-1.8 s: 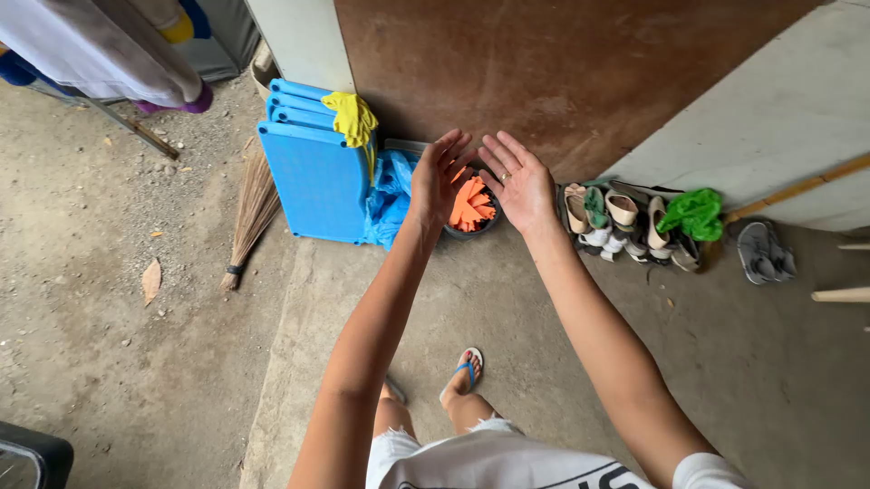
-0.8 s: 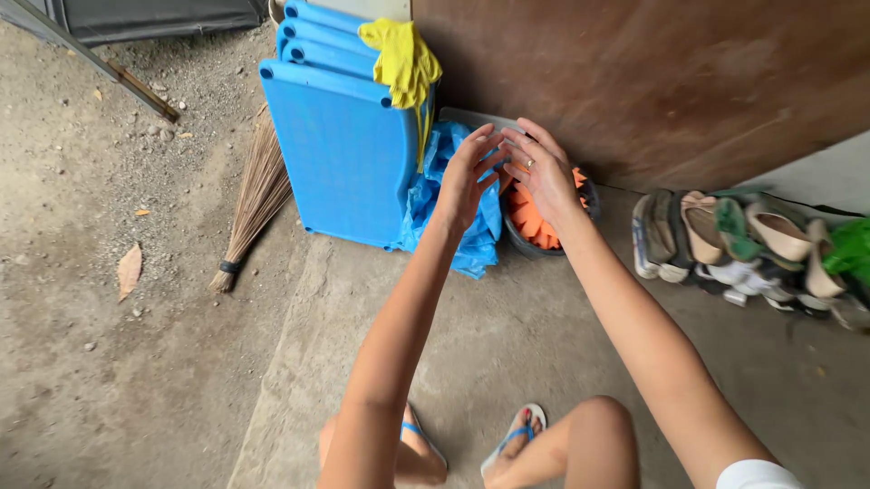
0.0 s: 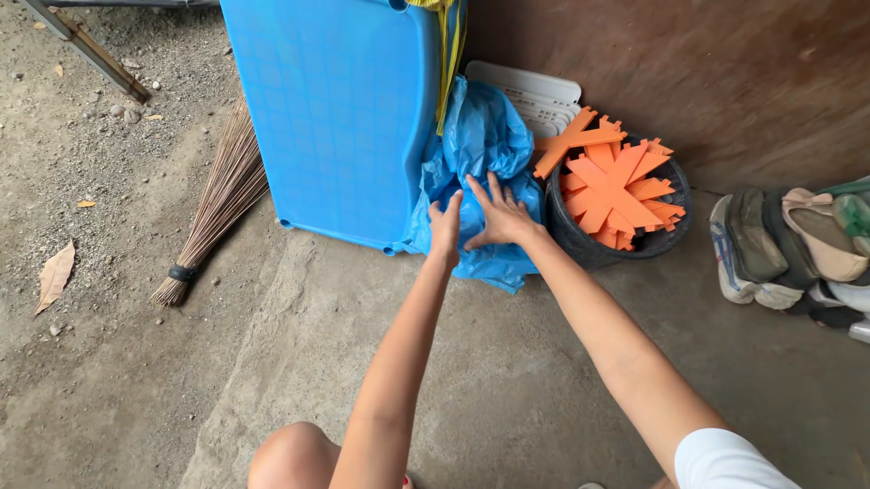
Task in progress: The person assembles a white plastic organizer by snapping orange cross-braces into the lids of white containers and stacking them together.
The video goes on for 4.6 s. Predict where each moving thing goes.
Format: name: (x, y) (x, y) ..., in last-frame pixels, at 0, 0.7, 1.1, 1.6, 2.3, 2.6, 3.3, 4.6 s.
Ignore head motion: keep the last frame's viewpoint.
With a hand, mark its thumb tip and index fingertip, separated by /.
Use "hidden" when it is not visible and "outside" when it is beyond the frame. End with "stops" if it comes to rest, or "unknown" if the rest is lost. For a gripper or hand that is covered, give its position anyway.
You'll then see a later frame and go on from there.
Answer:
blue plastic bag: (476, 183) (491, 256) (608, 338) outside (831, 212) stops
black bucket of orange pieces: (618, 201) (618, 201) (618, 201) (618, 201) (618, 201) (621, 185) (689, 205) (686, 199)
white square plastic lid: (537, 120) (537, 120) (537, 120) (537, 120) (537, 120) (537, 120) (537, 120) (497, 131)
orange cross-brace: (572, 140) (572, 140) (572, 140) (572, 140) (572, 140) (591, 118) (710, 195) (699, 191)
left hand: (458, 194)/(436, 201) (461, 261)/(508, 174) (650, 308)/(644, 254) (866, 261)/outside (581, 157)/(570, 134) (578, 148)/(560, 100) (679, 236)/(692, 221) (505, 185)/(502, 170)
right hand: (470, 253)/(470, 178) (532, 248)/(534, 229) (683, 280)/(692, 253) outside (710, 192)/(754, 155) (688, 205)/(707, 199) (751, 228)/(755, 226) (532, 114)/(546, 89)

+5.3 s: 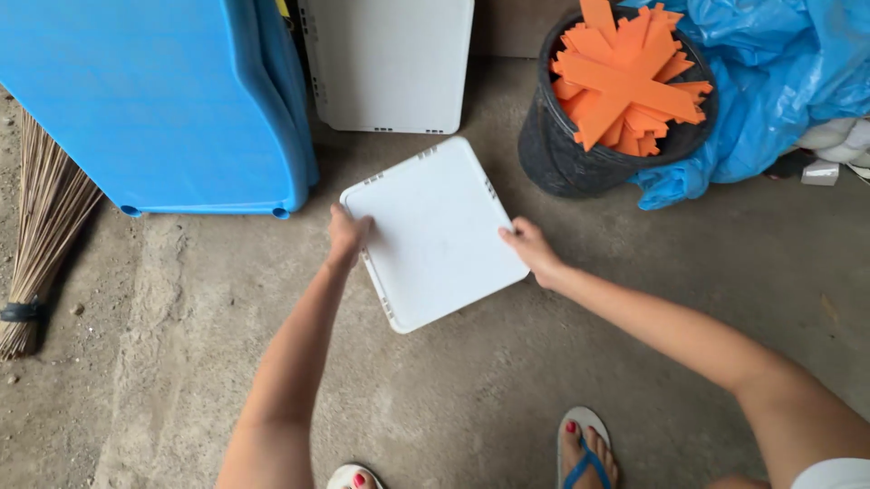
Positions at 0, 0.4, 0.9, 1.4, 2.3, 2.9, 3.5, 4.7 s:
white square plastic lid: (434, 234) (439, 253) (448, 242) (448, 242) (451, 225) (445, 224) (441, 222) (433, 228)
orange cross-brace: (627, 84) (627, 84) (640, 93) (491, 180) (422, 252) (406, 242) (402, 238) (392, 242)
left hand: (369, 220)/(343, 207) (377, 234)/(358, 211) (353, 197)/(360, 178) (412, 230)/(417, 218) (399, 290)/(387, 267) (397, 294)/(393, 270) (404, 305)/(387, 275) (403, 300)/(384, 273)
right hand: (502, 233)/(505, 240) (530, 216)/(518, 212) (650, 105)/(636, 78) (486, 202)/(462, 138) (428, 273)/(400, 226) (424, 265)/(395, 226) (422, 263)/(401, 225) (418, 263)/(408, 237)

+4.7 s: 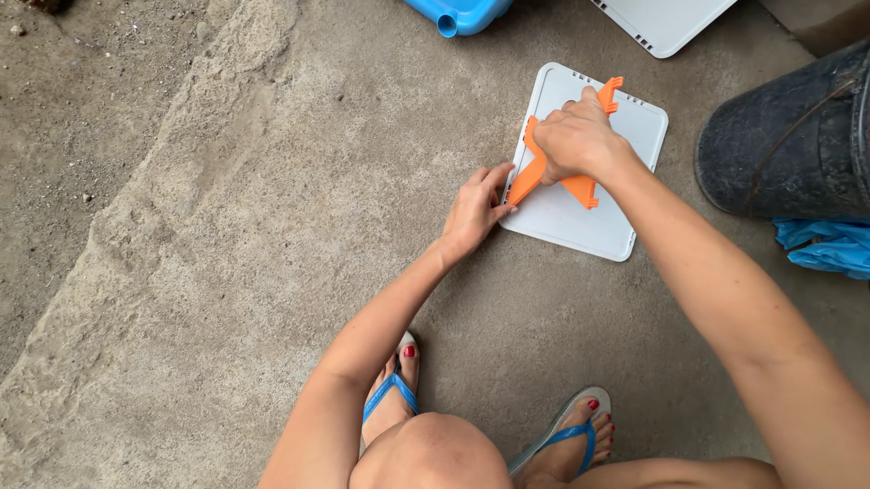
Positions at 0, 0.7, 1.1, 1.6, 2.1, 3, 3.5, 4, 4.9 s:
orange cross-brace: outside outside outside outside outside outside (855, 84) (699, 77) (669, 85)
left hand: (516, 212)/(513, 174) (513, 205)/(514, 171) (535, 183)/(532, 159) (523, 181)/(527, 152) (479, 180)/(493, 129) (779, 157)/(787, 152) (756, 72)/(764, 62) (673, 76)/(669, 58) (659, 49)/(669, 46)
right hand: (552, 185)/(559, 155) (542, 162)/(546, 117) (531, 191)/(539, 170) (523, 160)/(516, 164) (679, 155)/(676, 143) outside outside (651, 122)/(656, 116) (640, 111)/(643, 105)

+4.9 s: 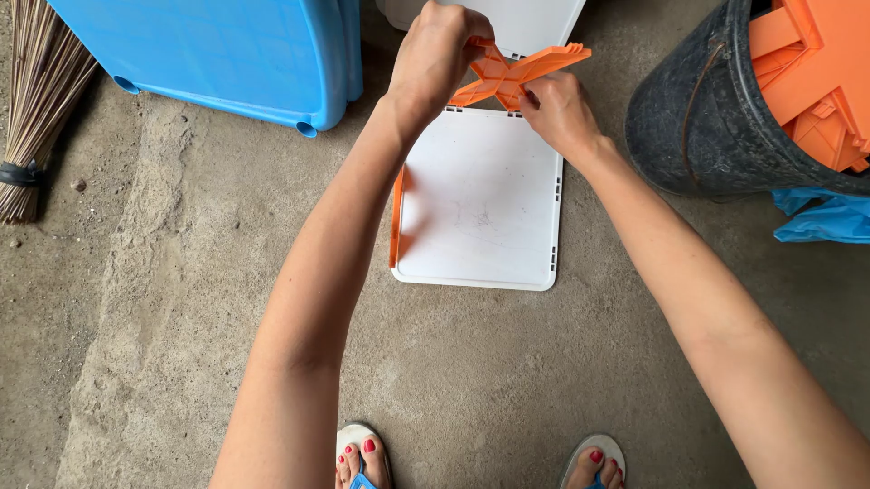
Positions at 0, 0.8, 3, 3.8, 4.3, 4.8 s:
orange cross-brace: (397, 213) (397, 213) (397, 213) (426, 183) (433, 176) (432, 184)
orange cross-brace: (504, 79) (503, 87) (487, 90) stops
left hand: (476, 47)/(483, 40) (463, 55)/(473, 47) (336, 167)/(348, 149) (394, 235)/(408, 206) (402, 229)/(410, 204) (401, 225)/(411, 212)

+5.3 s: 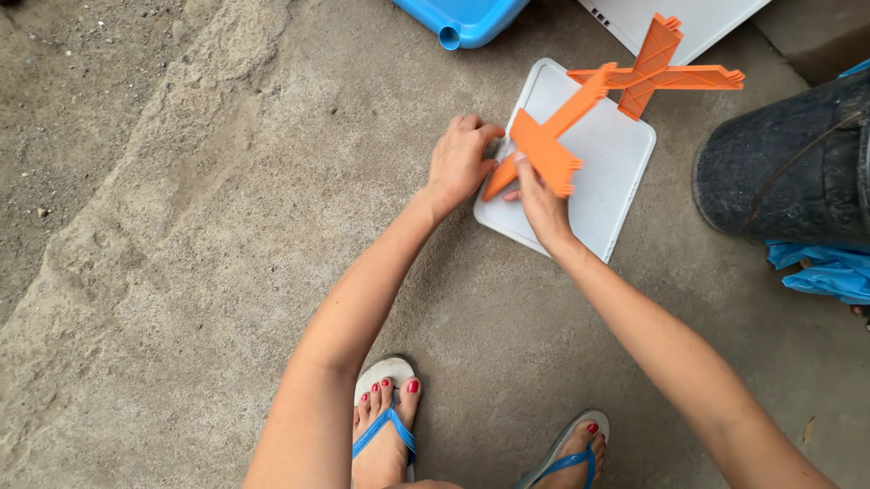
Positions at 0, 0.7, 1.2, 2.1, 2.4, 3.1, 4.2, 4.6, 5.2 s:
orange cross-brace: (541, 144) (611, 156) (612, 156) (546, 165) (541, 165) (608, 165) (595, 152) (569, 149) (543, 148)
left hand: (494, 162)/(501, 134) (538, 157)/(536, 151) (540, 155)/(537, 154) (511, 172)/(501, 139) (508, 166)/(501, 138) (507, 101)/(506, 81) (520, 184)/(521, 161) (485, 155)/(497, 119) (493, 170)/(505, 123)
right hand: (521, 156)/(514, 152) (591, 167)/(570, 157) (597, 169)/(574, 156) (525, 163)/(523, 155) (520, 167)/(511, 170) (573, 178)/(570, 182) (570, 152)/(567, 165) (548, 148)/(544, 162) (521, 153)/(520, 167)

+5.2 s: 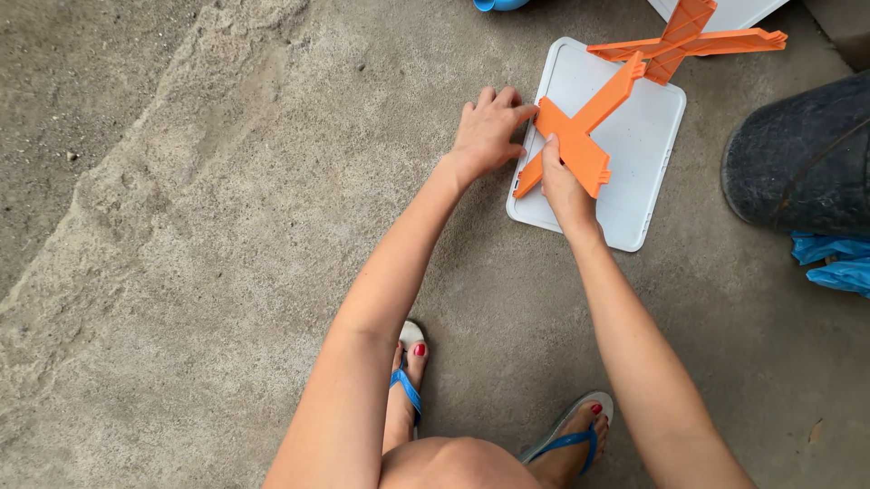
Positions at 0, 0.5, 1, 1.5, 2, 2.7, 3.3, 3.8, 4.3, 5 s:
white square plastic lid: (597, 144) (594, 152) (602, 151) (579, 139) stops
orange cross-brace: (575, 134) (563, 149) (564, 150) (556, 102) stops
orange cross-brace: hidden hidden hidden outside outside outside (757, 196) (690, 181) (684, 183) (664, 189)
left hand: (519, 154)/(537, 107) (537, 135)/(551, 123) (533, 139)/(547, 126) (482, 95)/(520, 61) outside outside (659, 163)/(670, 142) (584, 172)/(606, 160) (586, 171)/(606, 163) (618, 167)/(645, 162)
right hand: (550, 139)/(548, 154) (541, 154)/(542, 160) (531, 175)/(538, 174) (717, 165)/(718, 154) outside outside (709, 187)/(703, 186) (658, 181)/(662, 171) (653, 184)/(653, 178) (634, 192)/(631, 187)

